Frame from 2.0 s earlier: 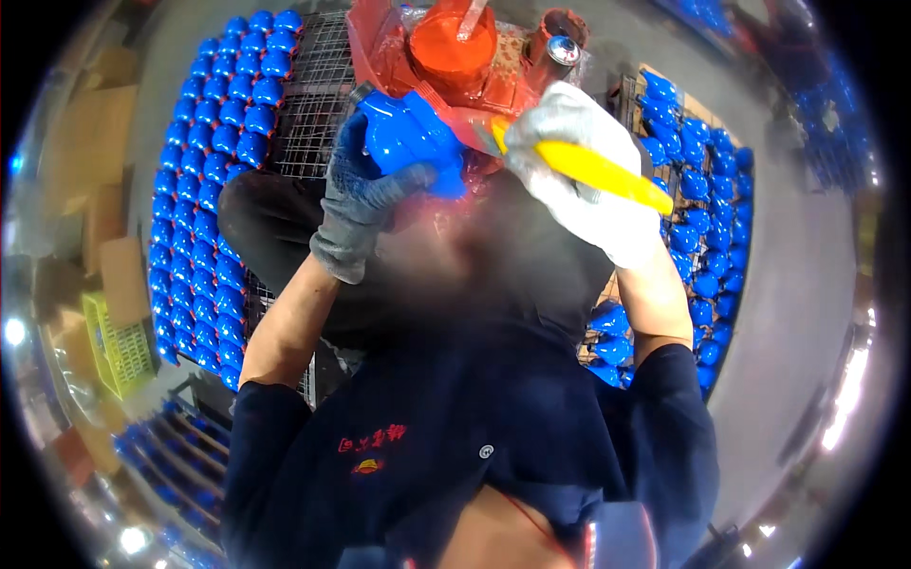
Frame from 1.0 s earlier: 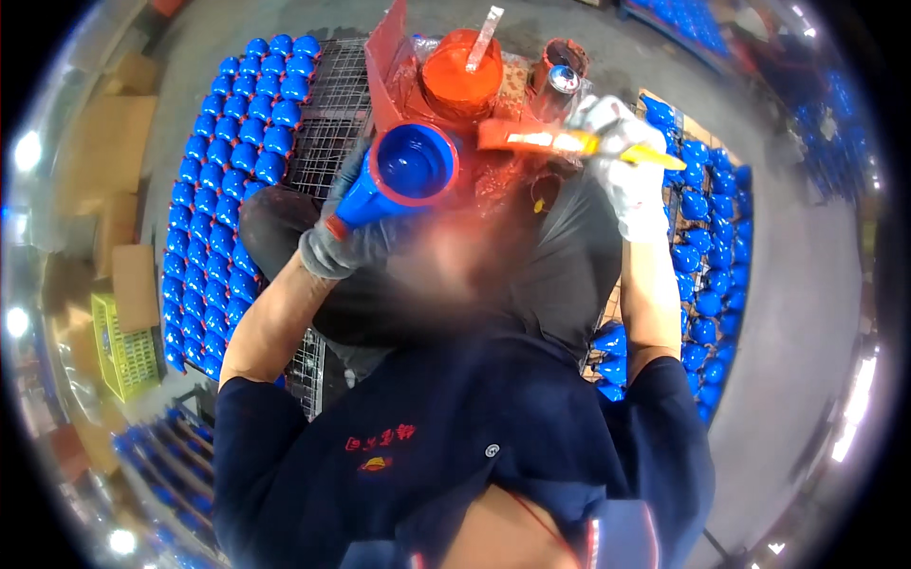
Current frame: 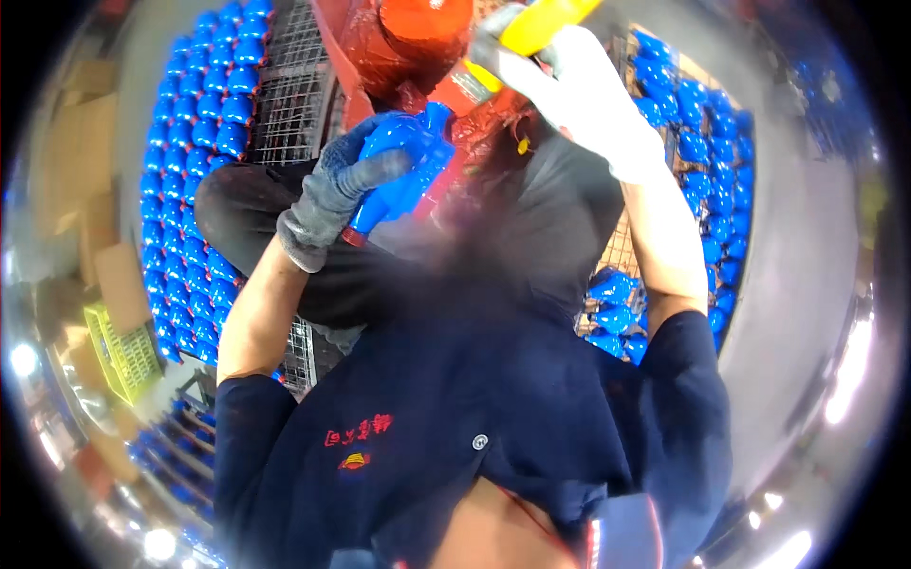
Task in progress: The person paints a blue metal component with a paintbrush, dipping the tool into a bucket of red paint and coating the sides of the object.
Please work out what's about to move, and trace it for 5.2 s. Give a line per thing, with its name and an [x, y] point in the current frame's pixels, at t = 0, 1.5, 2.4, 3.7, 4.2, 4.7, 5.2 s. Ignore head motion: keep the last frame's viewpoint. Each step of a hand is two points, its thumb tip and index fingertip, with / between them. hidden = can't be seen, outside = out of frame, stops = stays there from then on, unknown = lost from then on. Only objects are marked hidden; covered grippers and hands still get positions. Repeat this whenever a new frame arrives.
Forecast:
yellow-handled paintbrush: [510, 50] outside [686, 130] [527, 36] [532, 66] [487, 93] [513, 100]
blue metal component: [403, 164] [276, 310] hidden hidden hidden hidden [227, 334]
blue metal component: hidden hidden [650, 175] [471, 187] [421, 192] [424, 202] [383, 186]
left hand: [408, 167]/[411, 126] [288, 300]/[264, 318] [254, 314]/[230, 317] [350, 179]/[472, 155] [415, 228]/[385, 151] [420, 238]/[403, 155] [303, 169]/[400, 150]
right hand: [484, 64]/[482, 50] outside [671, 142]/[661, 124] [536, 96]/[518, 34] [512, 68]/[511, 51] [460, 89]/[479, 102] [508, 124]/[507, 101]

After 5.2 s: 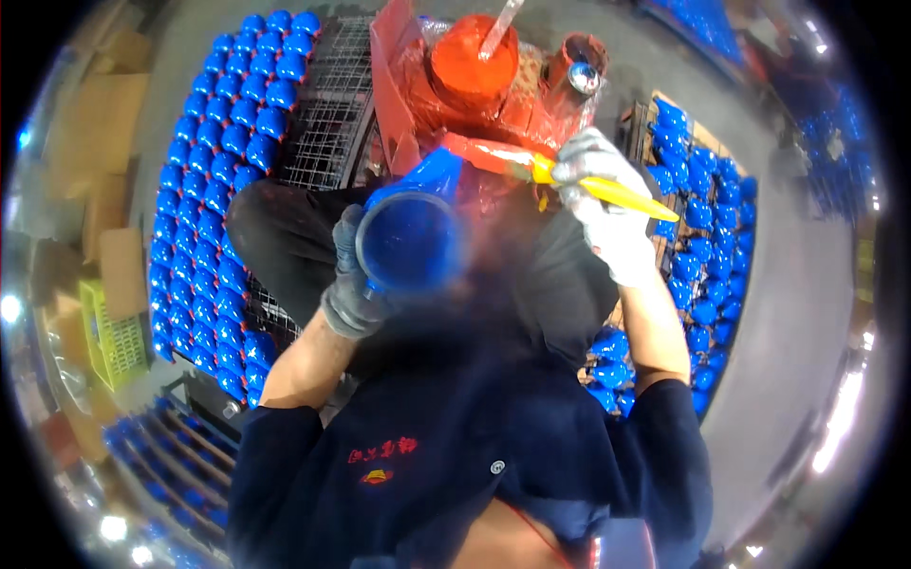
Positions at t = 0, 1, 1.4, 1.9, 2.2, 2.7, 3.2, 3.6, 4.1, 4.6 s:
yellow-handled paintbrush: [562, 175] [518, 97] [548, 85] [580, 104] [589, 135] [567, 205] [575, 172] [644, 127] [558, 147] [577, 138]
blue metal component: [413, 228] [327, 90] [399, 123] [470, 196] [470, 196] [425, 161] [388, 163] [422, 183] [478, 229] [427, 185]
left hand: [362, 205]/[448, 201] [260, 102]/[334, 52] [428, 146]/[383, 100] [483, 232]/[469, 175] [478, 227]/[466, 170] [444, 191]/[406, 122] [383, 136]/[450, 160] [433, 175]/[431, 140] [487, 267]/[489, 186] [384, 152]/[451, 141]
right hand: [554, 194]/[559, 176] [518, 100]/[504, 93] [546, 101]/[544, 86] [577, 75]/[574, 74] [578, 110]/[575, 104] [542, 226]/[548, 201] [582, 215]/[579, 184] [658, 120]/[650, 96] [542, 116]/[556, 140] [572, 149]/[569, 134]

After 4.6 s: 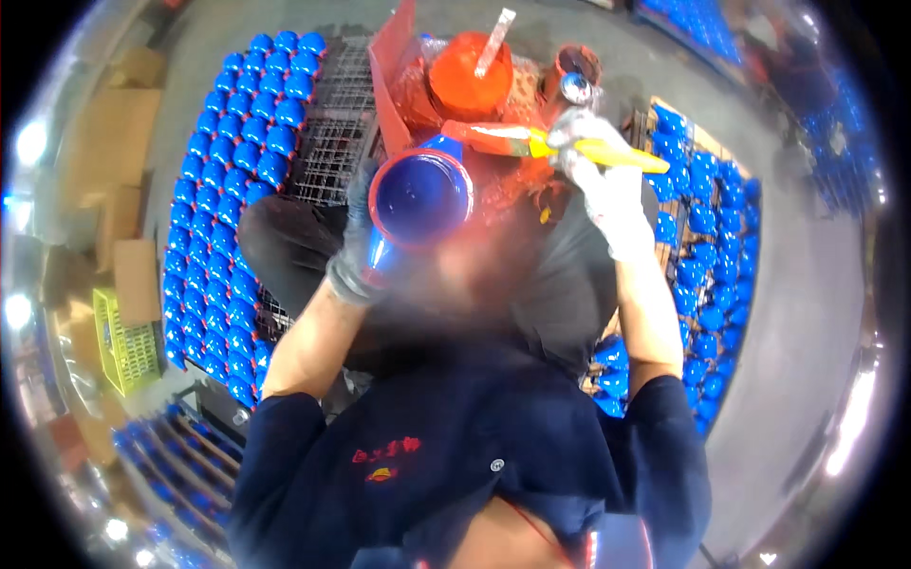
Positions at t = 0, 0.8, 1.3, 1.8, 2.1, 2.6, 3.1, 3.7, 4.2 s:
yellow-handled paintbrush: [555, 145] [621, 69] [674, 77] [705, 151] [717, 194] [649, 192] [777, 209] [578, 143] [539, 168]
blue metal component: [417, 199] [242, 153] [294, 316] [280, 328] hidden hidden hidden [266, 330] [266, 330]
blue metal component: hidden hidden hidden hidden [664, 211] [666, 228] [683, 212] [440, 209] [467, 269]
left hand: [373, 169]/[437, 156] [191, 195]/[245, 138] [305, 313]/[276, 319] [285, 328]/[264, 321] [271, 325]/[253, 317] [208, 206]/[181, 196] [516, 117]/[544, 126] [434, 236]/[435, 189] [453, 285]/[460, 236]
right hand: [551, 156]/[547, 141] [619, 89]/[615, 78] [684, 104]/[680, 89] [751, 141]/[756, 128] [702, 206]/[698, 192] [639, 208]/[639, 205] [711, 233]/[747, 238] [611, 151]/[588, 126] [524, 149]/[539, 165]

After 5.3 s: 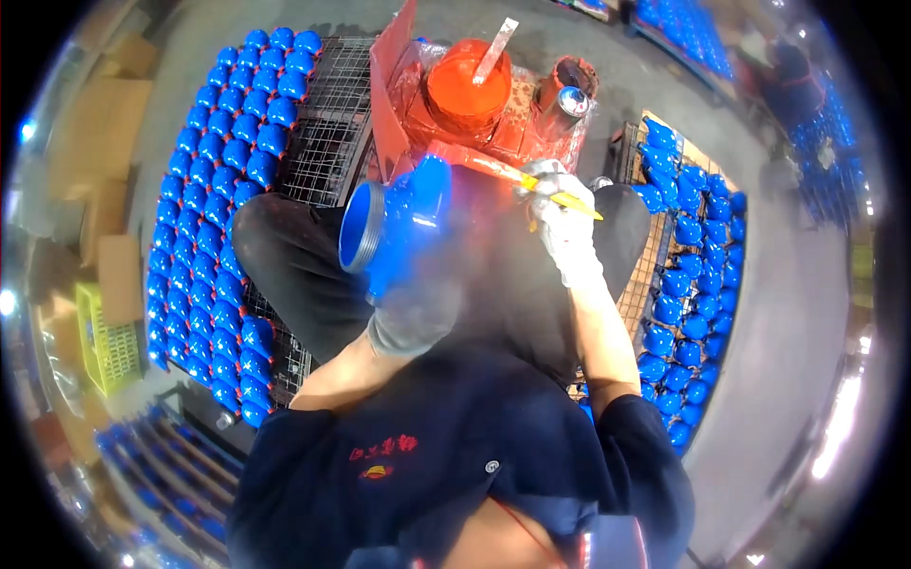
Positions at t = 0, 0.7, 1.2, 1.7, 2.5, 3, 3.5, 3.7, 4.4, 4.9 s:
yellow-handled paintbrush: [530, 182] [507, 159] [537, 166] [522, 179] [513, 121] [599, 100] [575, 150] [578, 176] [535, 228] [583, 208]
blue metal component: [401, 225] [459, 260] [440, 245] [399, 215] [327, 97] [443, 177] [475, 227] [456, 213] [408, 174] [383, 184]
left hand: [408, 220]/[470, 218] [455, 290]/[456, 220] [444, 268]/[437, 213] [389, 205]/[456, 198] [262, 111]/[338, 66] [454, 207]/[422, 146] [456, 238]/[468, 209] [461, 240]/[449, 184] [359, 163]/[421, 149] [349, 153]/[425, 166]
right hand: [529, 204]/[536, 192] [491, 121]/[513, 145] [523, 179]/[520, 159] [527, 200]/[529, 188] [511, 127]/[501, 119] [589, 104]/[594, 82] [570, 125]/[566, 126] [570, 172]/[569, 154] [530, 254]/[525, 235] [593, 237]/[587, 212]

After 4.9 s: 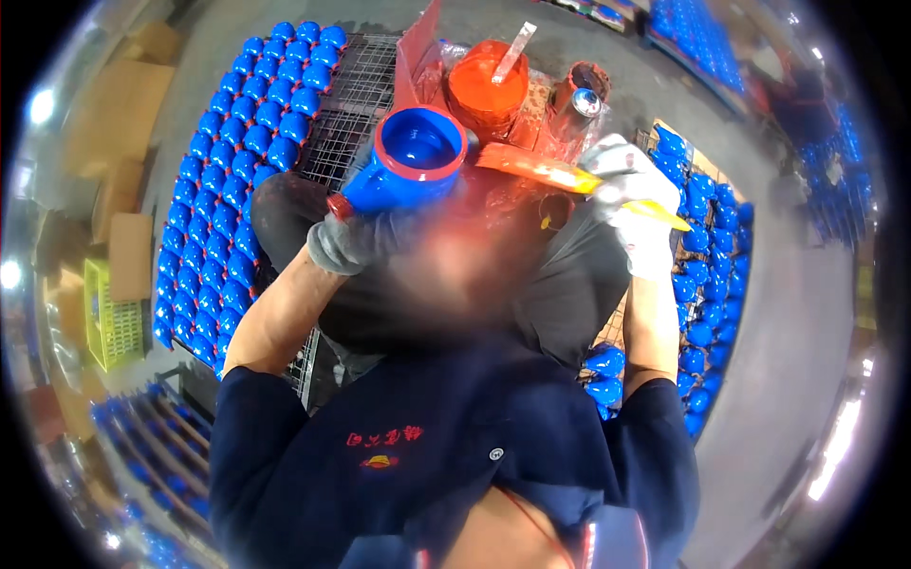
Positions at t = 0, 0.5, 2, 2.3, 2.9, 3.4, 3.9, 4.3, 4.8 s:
yellow-handled paintbrush: [591, 185] [554, 141] [605, 101] [642, 90] [704, 141] [634, 180] [758, 190] [617, 109] [599, 163]
blue metal component: [406, 161] [484, 230] [241, 220] [280, 278] hidden hidden hidden hidden hidden
blue metal component: [651, 193] [651, 193] [651, 193] [651, 193] [651, 193] [653, 209] [691, 186] [529, 192] [470, 237]
left hand: [376, 129]/[446, 146] [484, 259]/[488, 185] [214, 239]/[239, 212] [292, 275]/[268, 283] [283, 283]/[260, 277] [223, 242]/[206, 230] [434, 66]/[449, 62] [499, 162]/[567, 184] [477, 274]/[467, 199]
right hand: [599, 212]/[594, 189] [546, 107]/[555, 131] [596, 115]/[592, 116] [645, 103]/[648, 105] [701, 175]/[700, 160] [625, 200]/[623, 195] [713, 201]/[734, 204] [632, 126]/[608, 100] [588, 163]/[589, 147]

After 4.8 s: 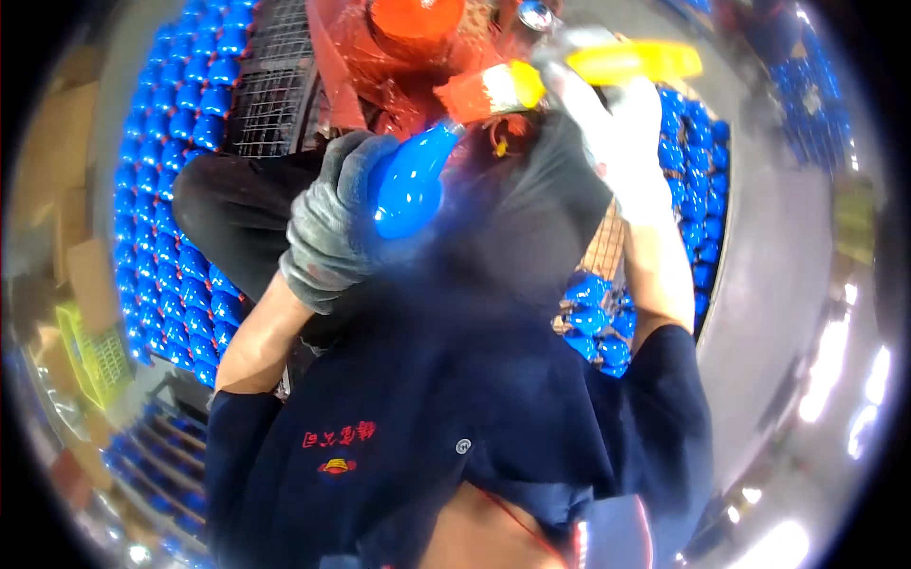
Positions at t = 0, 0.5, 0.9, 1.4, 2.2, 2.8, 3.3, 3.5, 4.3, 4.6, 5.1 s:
yellow-handled paintbrush: [555, 74] [515, 98] [530, 97] [510, 87] [599, 71] [647, 81] [515, 133] [473, 145] [464, 41] [491, 47] [655, 42]
blue metal component: [408, 182] [414, 202] [382, 177] [343, 158] [309, 109] [360, 130] [347, 100] [331, 107] [334, 104] [333, 108] [310, 119]
white spray can: [565, 111] [565, 111] [565, 111] [565, 111] [565, 111] [597, 87] [487, 241] [465, 232] [416, 81] [438, 82] [585, 67]
left hand: [421, 225]/[392, 141] [425, 244]/[410, 151] [295, 166]/[379, 146] [330, 150]/[388, 126] [256, 66]/[352, 49] [293, 77]/[373, 89] [279, 64]/[379, 60] [264, 76]/[360, 63] [269, 77]/[359, 63] [267, 81]/[355, 68] [265, 95]/[351, 79]
right hand: [540, 74]/[539, 55] [495, 82]/[506, 96] [520, 107]/[518, 89] [510, 106]/[512, 91] [590, 96]/[581, 86] [616, 102]/[630, 83] [516, 224]/[507, 161] [456, 227]/[469, 160] [385, 121]/[398, 40] [396, 126]/[424, 42] [585, 32]/[657, 12]

